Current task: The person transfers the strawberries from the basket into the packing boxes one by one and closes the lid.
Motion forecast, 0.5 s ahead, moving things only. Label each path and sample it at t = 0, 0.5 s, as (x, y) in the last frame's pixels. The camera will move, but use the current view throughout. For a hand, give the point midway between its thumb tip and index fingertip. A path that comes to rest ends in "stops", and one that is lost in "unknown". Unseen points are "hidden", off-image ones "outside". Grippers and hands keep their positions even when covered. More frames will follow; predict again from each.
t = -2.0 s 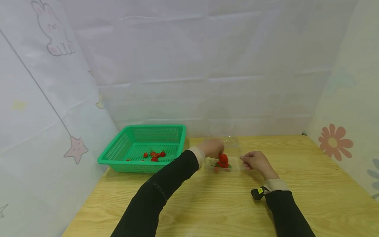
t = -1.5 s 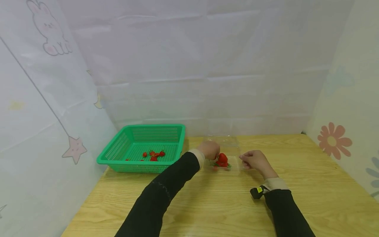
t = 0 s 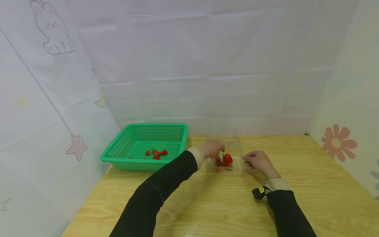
left hand: (226, 156) (211, 141)

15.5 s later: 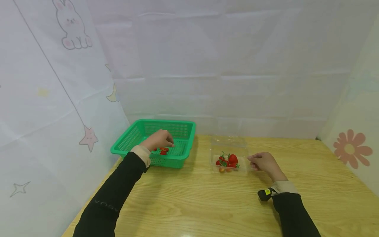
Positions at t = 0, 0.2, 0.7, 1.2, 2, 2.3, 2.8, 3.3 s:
left hand: (178, 147) (172, 149) (165, 156) (166, 156) (164, 154) (165, 154) (165, 155) (163, 152)

